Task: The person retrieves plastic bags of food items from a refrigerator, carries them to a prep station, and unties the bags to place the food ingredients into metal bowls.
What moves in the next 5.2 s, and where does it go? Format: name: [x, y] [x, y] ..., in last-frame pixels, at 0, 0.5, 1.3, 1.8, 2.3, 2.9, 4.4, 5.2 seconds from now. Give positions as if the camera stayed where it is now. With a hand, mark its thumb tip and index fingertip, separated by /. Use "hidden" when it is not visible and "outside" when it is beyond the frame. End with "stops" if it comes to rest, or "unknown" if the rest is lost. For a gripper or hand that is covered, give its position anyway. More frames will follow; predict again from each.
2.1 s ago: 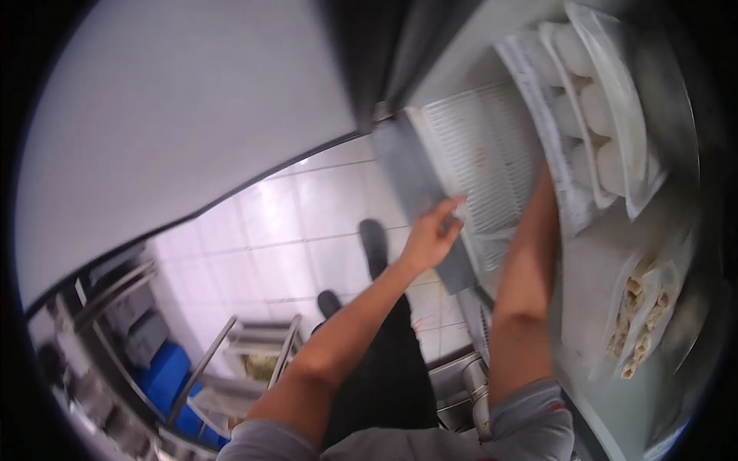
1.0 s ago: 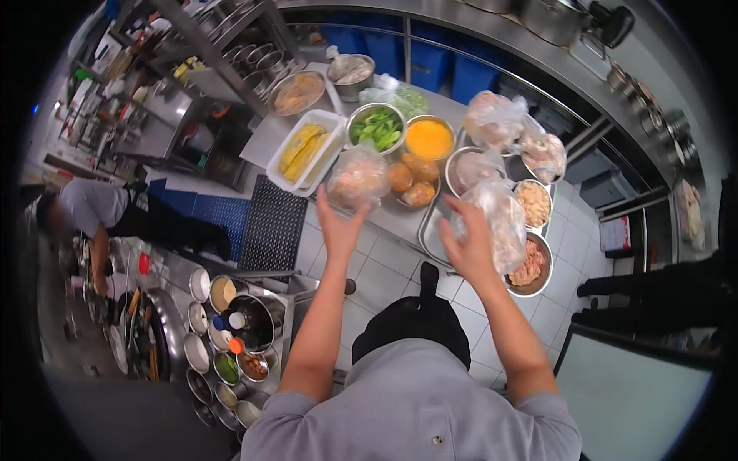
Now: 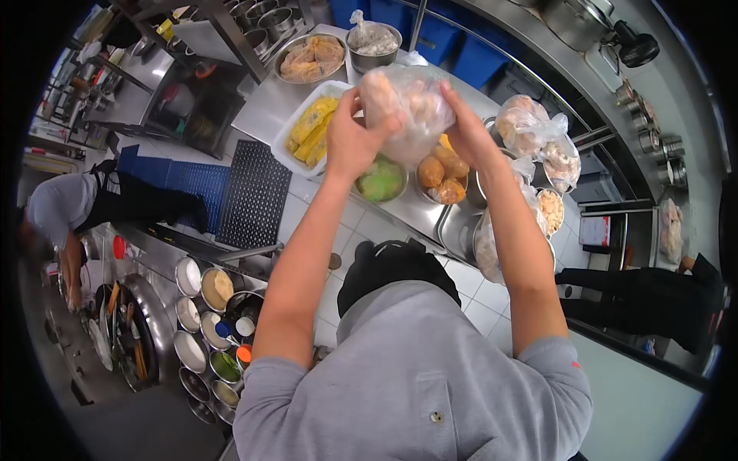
knotted clear plastic bag of pink raw meat: [406, 112] [426, 124] [487, 275] [471, 257] [456, 233] [433, 235] [396, 214] [414, 229]
left hand: [401, 128]/[370, 98] [400, 116]/[401, 108] [385, 193]/[397, 166] [394, 186]/[398, 161] [426, 218]/[420, 178] [426, 276]/[431, 239] [393, 215]/[382, 199] [392, 252]/[389, 222]
right hand: [429, 96]/[415, 93] [460, 144]/[441, 122] [521, 247]/[489, 221] [514, 241]/[485, 223] [506, 226]/[483, 211] [458, 233]/[436, 221] [447, 205]/[402, 196] [458, 223]/[440, 197]

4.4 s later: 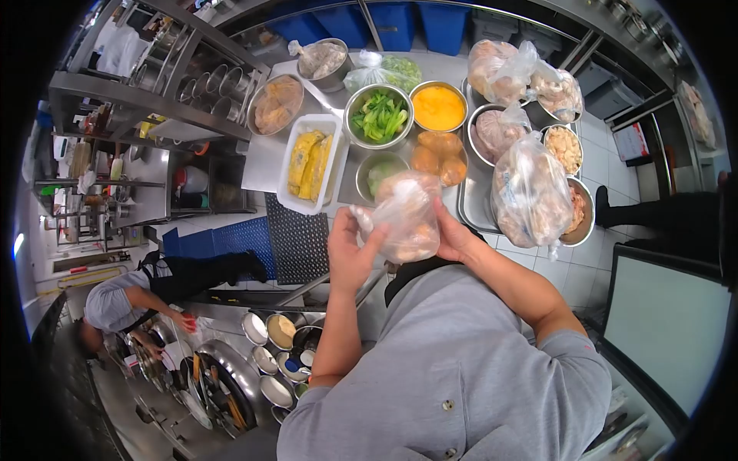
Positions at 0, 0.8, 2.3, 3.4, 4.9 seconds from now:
knotted clear plastic bag of pink raw meat: [405, 217] [415, 228] [368, 176] [367, 173] [383, 241]
left hand: [385, 228]/[370, 218] [403, 259]/[395, 229] [360, 184]/[349, 171] [383, 203]/[347, 180] [359, 257]/[369, 244]
right hand: [438, 194]/[400, 200] [451, 211]/[435, 186] [395, 206]/[393, 181] [399, 190]/[400, 192] [437, 182]/[439, 184]

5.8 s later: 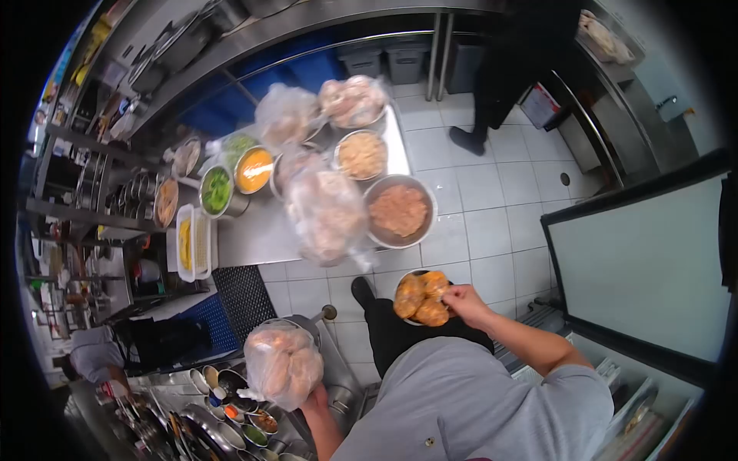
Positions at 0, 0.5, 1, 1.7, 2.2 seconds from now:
knotted clear plastic bag of pink raw meat: [283, 363] [461, 223] [462, 115] [428, 163] [403, 351]
small metal bowl of wrapped orange-brown food: [422, 298] [528, 171] [502, 136] [452, 138] [452, 223]
left hand: [278, 377]/[278, 355] [454, 232]/[457, 219] [454, 125]/[449, 124] [435, 173]/[418, 168] [419, 366]/[402, 353]
right hand: [440, 295]/[440, 303] [538, 179]/[533, 183] [512, 136]/[509, 142] [455, 130]/[457, 133] [451, 212]/[456, 208]

